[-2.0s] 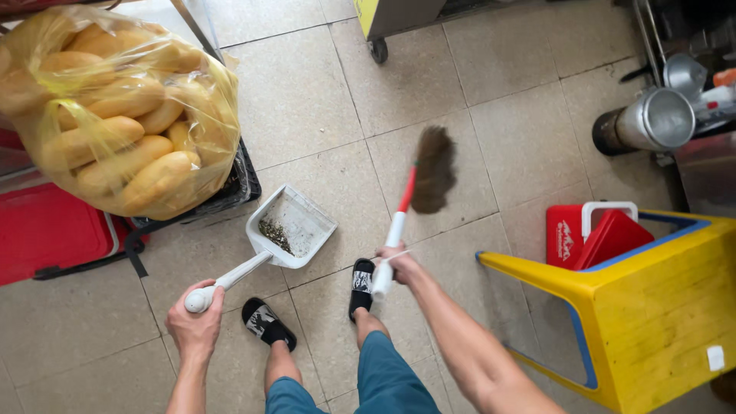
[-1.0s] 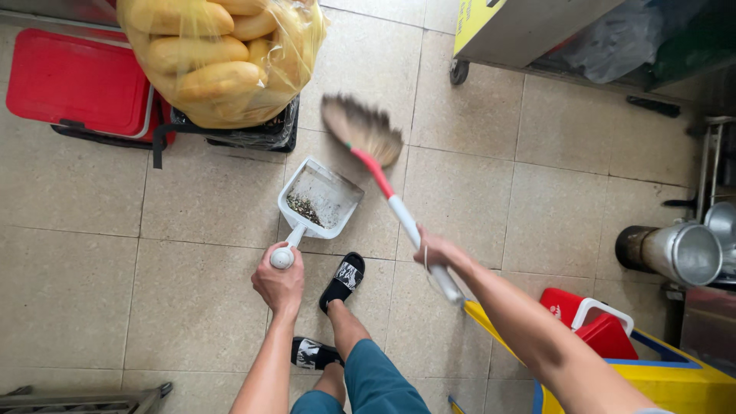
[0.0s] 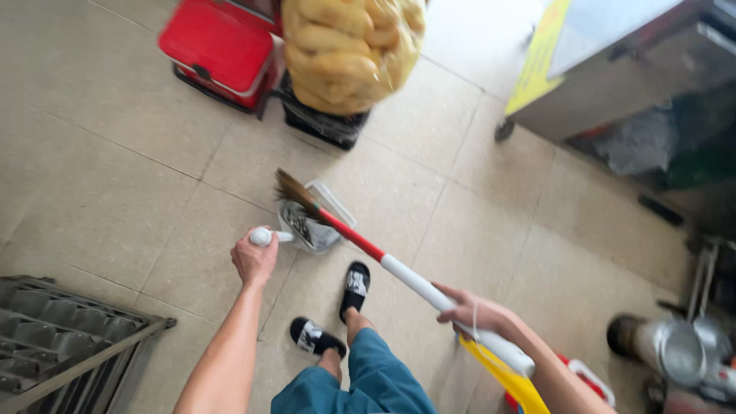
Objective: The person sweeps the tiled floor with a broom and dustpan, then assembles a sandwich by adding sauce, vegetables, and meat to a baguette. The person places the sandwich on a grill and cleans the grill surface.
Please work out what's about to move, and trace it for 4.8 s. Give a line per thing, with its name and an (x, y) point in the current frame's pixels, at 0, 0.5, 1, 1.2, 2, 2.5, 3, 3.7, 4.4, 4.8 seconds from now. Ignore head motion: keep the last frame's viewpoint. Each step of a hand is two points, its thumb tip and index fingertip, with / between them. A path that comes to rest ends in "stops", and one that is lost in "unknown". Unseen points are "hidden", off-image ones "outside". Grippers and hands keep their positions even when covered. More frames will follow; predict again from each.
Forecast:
straw broom with red and white handle: (379, 256) (222, 119) outside outside outside outside outside outside outside outside
white long-handled dustpan: (311, 223) (128, 169) outside outside outside outside outside outside outside outside
left hand: (275, 235)/(267, 229) (122, 209)/(121, 217) outside outside outside outside outside outside outside outside
right hand: (440, 319)/(430, 285) (302, 153)/(292, 130) outside outside outside outside outside outside outside outside

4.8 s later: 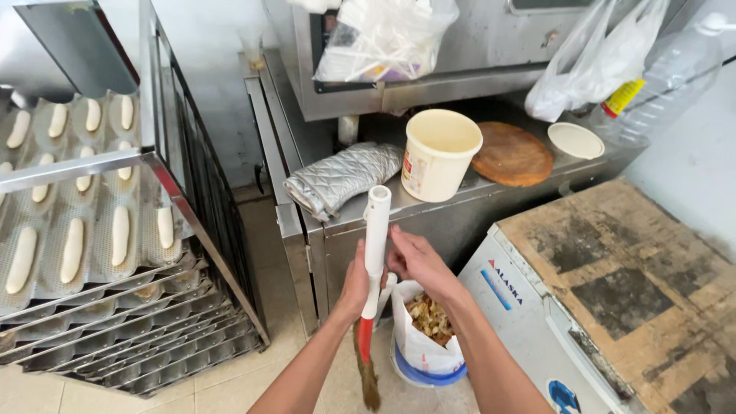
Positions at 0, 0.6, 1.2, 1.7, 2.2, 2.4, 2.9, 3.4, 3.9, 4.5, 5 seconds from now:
straw broom with red and white handle: (368, 310) (329, 295) (601, 303) (731, 217) outside outside (683, 194) (678, 190) (682, 183) hidden hidden
left hand: (359, 244)/(384, 275) (351, 230)/(363, 264) (632, 340)/(615, 315) (672, 255)/(665, 234) (601, 236)/(591, 230) (609, 235)/(599, 229) (624, 235)/(609, 232) (633, 230)/(619, 229) (596, 199)/(594, 204) (354, 302)/(320, 289) outside
right hand: (391, 231)/(385, 254) (380, 189)/(375, 172) outside outside outside outside outside/(718, 96) outside (603, 179)/(595, 174) (323, 296)/(292, 323) outside

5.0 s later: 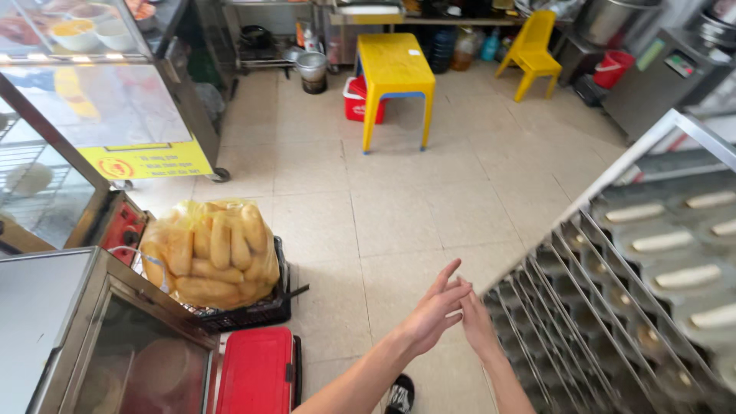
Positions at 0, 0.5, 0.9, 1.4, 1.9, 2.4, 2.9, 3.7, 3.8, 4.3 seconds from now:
left hand: (462, 279)/(457, 267) (348, 141)/(354, 146) (359, 58)/(359, 63) (351, 6)/(355, 13) outside outside outside outside stops
right hand: (463, 289)/(458, 277) (406, 138)/(398, 141) (405, 43)/(398, 50) (386, 3)/(380, 8) outside outside outside outside outside outside

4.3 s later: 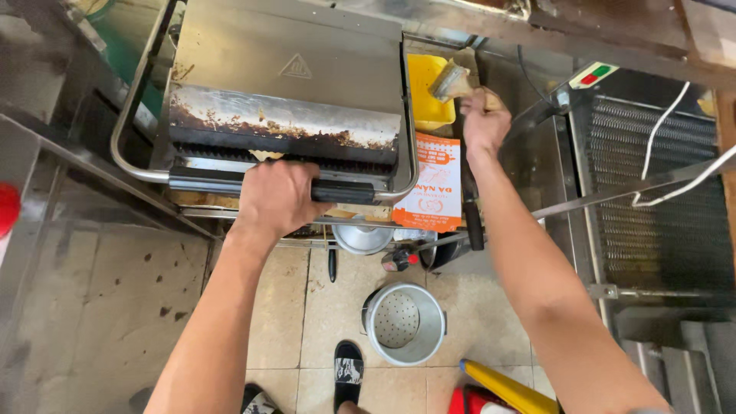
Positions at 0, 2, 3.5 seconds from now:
metal sandwich grill lid with black handle: (285, 99) (325, 50) (314, 145)
wooden basting brush: (462, 86) (280, 107) (445, 131)
left hand: (323, 205)/(306, 183) outside (417, 223)/(394, 199)
right hand: (480, 90)/(476, 90) (283, 139)/(279, 121) (441, 220)/(461, 222)

